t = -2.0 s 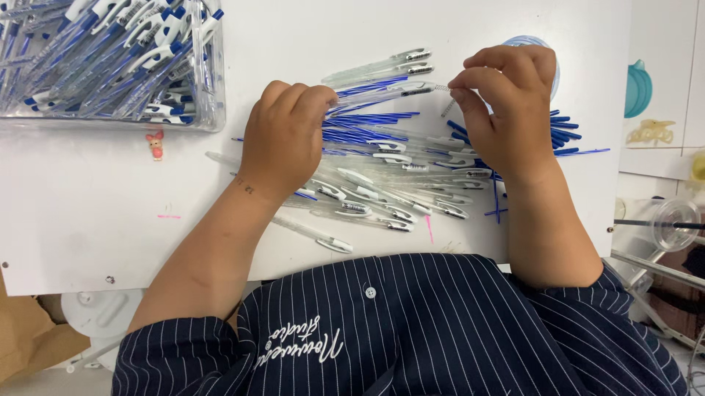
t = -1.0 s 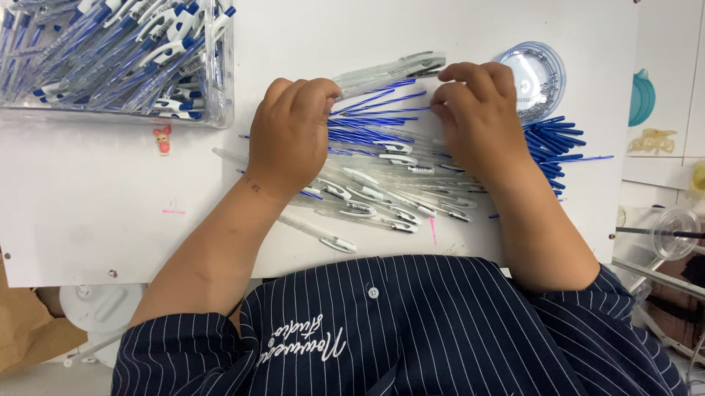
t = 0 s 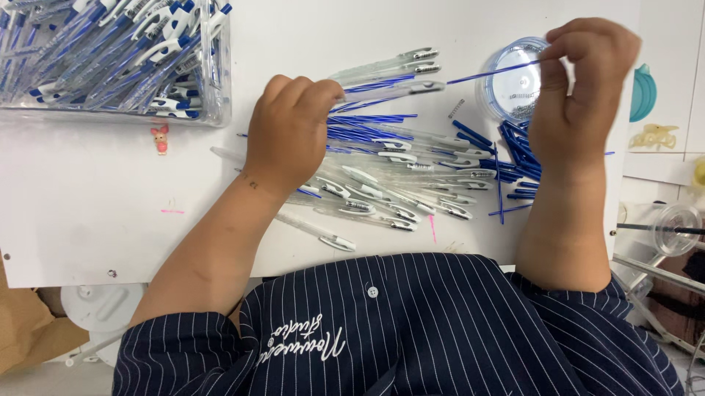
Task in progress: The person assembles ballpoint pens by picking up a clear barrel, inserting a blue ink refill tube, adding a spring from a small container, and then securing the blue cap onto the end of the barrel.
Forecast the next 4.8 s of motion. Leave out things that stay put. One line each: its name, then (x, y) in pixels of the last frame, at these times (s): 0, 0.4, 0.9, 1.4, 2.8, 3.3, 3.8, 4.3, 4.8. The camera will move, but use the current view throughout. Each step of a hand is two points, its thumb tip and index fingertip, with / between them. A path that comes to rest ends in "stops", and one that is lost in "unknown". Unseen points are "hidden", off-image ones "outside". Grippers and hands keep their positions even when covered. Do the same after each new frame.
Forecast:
clear pen barrel with white clip: (380, 97) (363, 54) (372, 62) (394, 89) (386, 117) (390, 97) (397, 103) (394, 109) (393, 112)
blue ink refill: (490, 74) (354, 62) (363, 69) (386, 92) (379, 117) (381, 100) (386, 106) (386, 110) (384, 113)
dark blue pen cap: (473, 134) (473, 134) (464, 130) (463, 129) hidden (478, 81) (471, 94) (464, 100) (454, 105)
left hand: (309, 105)/(336, 101) (308, 93)/(323, 85) (318, 98)/(327, 93) (339, 113)/(348, 108) (331, 112)/(346, 114) (330, 106)/(339, 101) (342, 113)/(346, 111) (340, 117)/(343, 117) (346, 118)/(344, 125)
right hand: (556, 55)/(545, 57) (477, 110)/(477, 116) (468, 127)/(468, 131) (467, 131)/(463, 122) (458, 110)/(441, 99) (483, 85)/(484, 97) (494, 86)/(487, 91) (483, 91)/(473, 108) (461, 99)/(453, 104)

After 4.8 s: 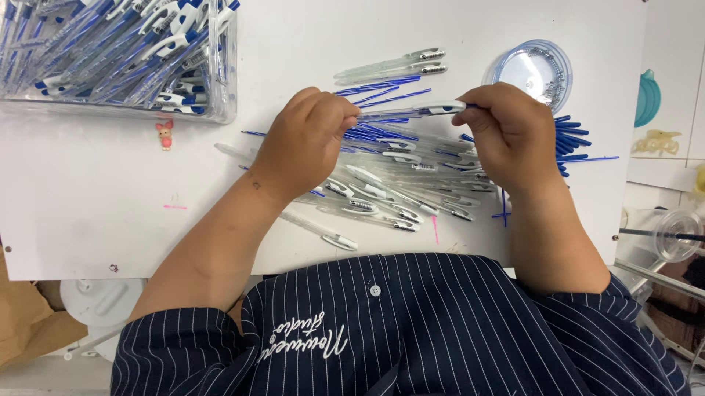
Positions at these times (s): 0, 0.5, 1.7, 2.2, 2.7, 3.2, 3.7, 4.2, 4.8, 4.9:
clear pen barrel with white clip: (390, 64) (390, 64) (390, 64) (390, 64) (391, 71) (375, 78) (366, 92) (368, 100) (377, 114) (376, 111)
right hand: (468, 100)/(460, 105) (480, 94)/(476, 96) (547, 60)/(530, 53) (546, 61)/(531, 51) (513, 79)/(517, 66) (503, 85)/(501, 67) (496, 84)/(489, 79) (495, 80)/(491, 79) (455, 122)/(460, 123) (455, 119)/(457, 121)

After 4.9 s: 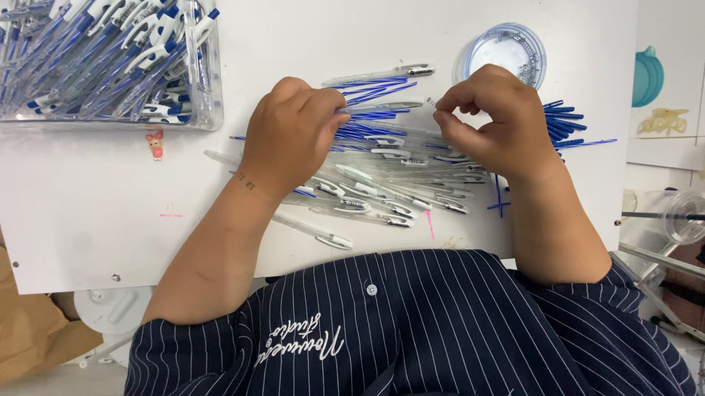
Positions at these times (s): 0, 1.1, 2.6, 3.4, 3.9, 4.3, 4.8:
clear pen barrel with white clip: (361, 109) (363, 90) (367, 98) (366, 102) (374, 110) stops
blue ink refill: hidden hidden (365, 99) (364, 103) (368, 112) stops
dark blue pen cap: hidden hidden (472, 136) (464, 109) (472, 98) (455, 91) (438, 109)
right hand: (442, 112)/(444, 114) (409, 107)/(408, 106) (469, 77)/(467, 73) (469, 115)/(467, 109) (482, 93)/(476, 70) (464, 94)/(451, 70) (445, 109)/(445, 106)

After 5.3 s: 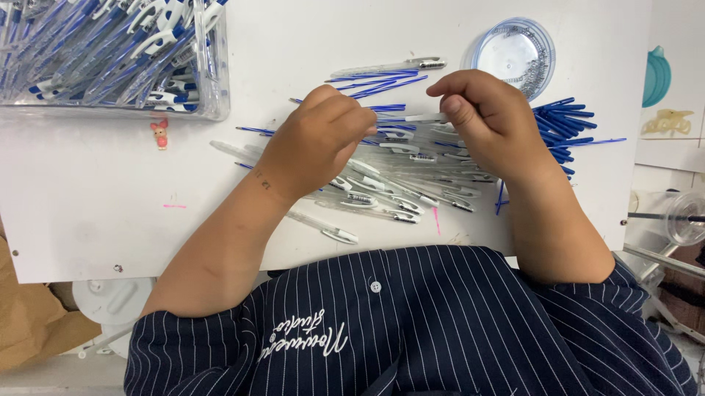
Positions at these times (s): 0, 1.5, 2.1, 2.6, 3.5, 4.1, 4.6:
clear pen barrel with white clip: (383, 119) (386, 105) (390, 114) (388, 117) (393, 107) (391, 106) (392, 113)
left hand: (359, 126)/(369, 131) (366, 114)/(362, 111) (362, 124)/(373, 119) (365, 128)/(370, 129) (369, 125)/(365, 117) (365, 121)/(364, 115) (362, 123)/(366, 126)
right hand: (448, 98)/(432, 94) (468, 82)/(463, 86) (461, 88)/(459, 109) (467, 77)/(453, 110) (483, 82)/(470, 92) (474, 85)/(470, 88) (471, 95)/(466, 116)

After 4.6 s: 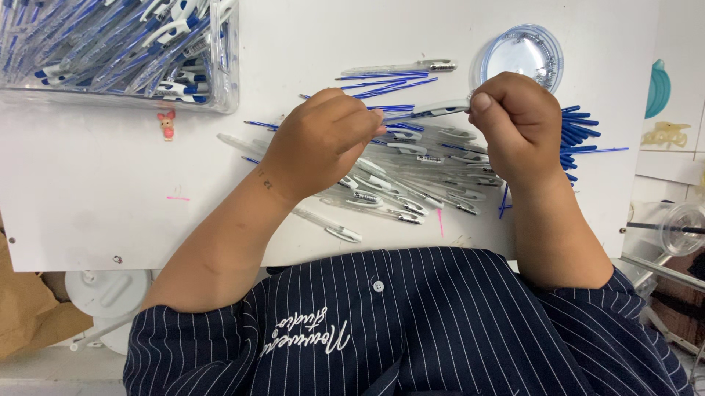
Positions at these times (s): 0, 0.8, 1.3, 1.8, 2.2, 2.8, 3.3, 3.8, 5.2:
clear pen barrel with white clip: (403, 114) (391, 74) hidden hidden hidden hidden hidden hidden hidden
clear pen barrel with white clip: hidden hidden hidden hidden (389, 136) (382, 113) (396, 125) (385, 108) (378, 104)
dark blue pen cap: (468, 105) (460, 56) hidden hidden hidden hidden hidden hidden hidden
left hand: (373, 123)/(377, 126) (341, 92)/(344, 80) outside/(100, 14) (376, 142)/(384, 138) (377, 131)/(378, 136) (378, 116)/(382, 109) (393, 128)/(402, 119) (384, 114)/(387, 96) (375, 109)/(380, 98)
right hand: (482, 99)/(476, 119) (530, 73)/(509, 71) (527, 59)/(518, 54) (533, 58)/(530, 48) (525, 72)/(520, 59) (514, 70)/(513, 66) (460, 118)/(457, 117) (425, 109)/(421, 97) (449, 91)/(445, 89)

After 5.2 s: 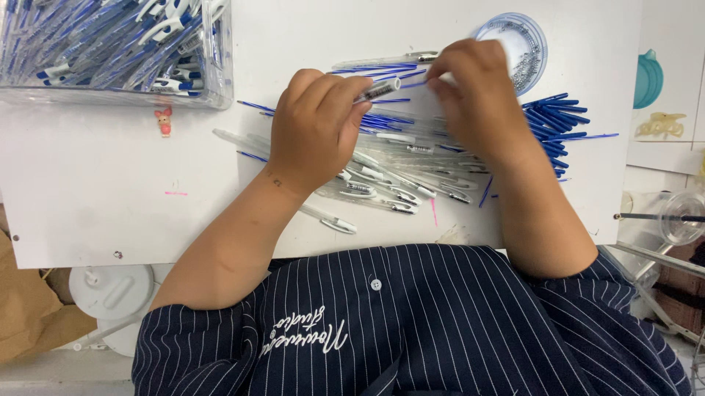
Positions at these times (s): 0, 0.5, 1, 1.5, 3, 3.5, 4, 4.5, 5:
clear pen barrel with white clip: (366, 93) (363, 92) (370, 105) (366, 98) (367, 104) (372, 109) (374, 113) (377, 115) (386, 121)
blue ink refill: (408, 86) (475, 60) (404, 95) (364, 100) (365, 106) (369, 111) hidden hidden hidden
dark blue pen cap: hidden hidden hidden hidden (510, 115) (496, 78) (453, 91) (426, 105) (412, 117)
left hand: (363, 99)/(367, 87) (363, 98)/(365, 83) (376, 109)/(375, 94) (368, 102)/(368, 89) (371, 108)/(368, 94) (378, 114)/(373, 102) (381, 119)/(377, 105) (382, 120)/(379, 110) (384, 125)/(384, 113)
right hand: (437, 82)/(432, 80) (557, 27)/(545, 34) (484, 63)/(471, 52) (480, 55)/(483, 51) (520, 112)/(517, 113) (499, 84)/(504, 77) (465, 92)/(466, 82) (437, 104)/(435, 100) (416, 100)/(417, 131)

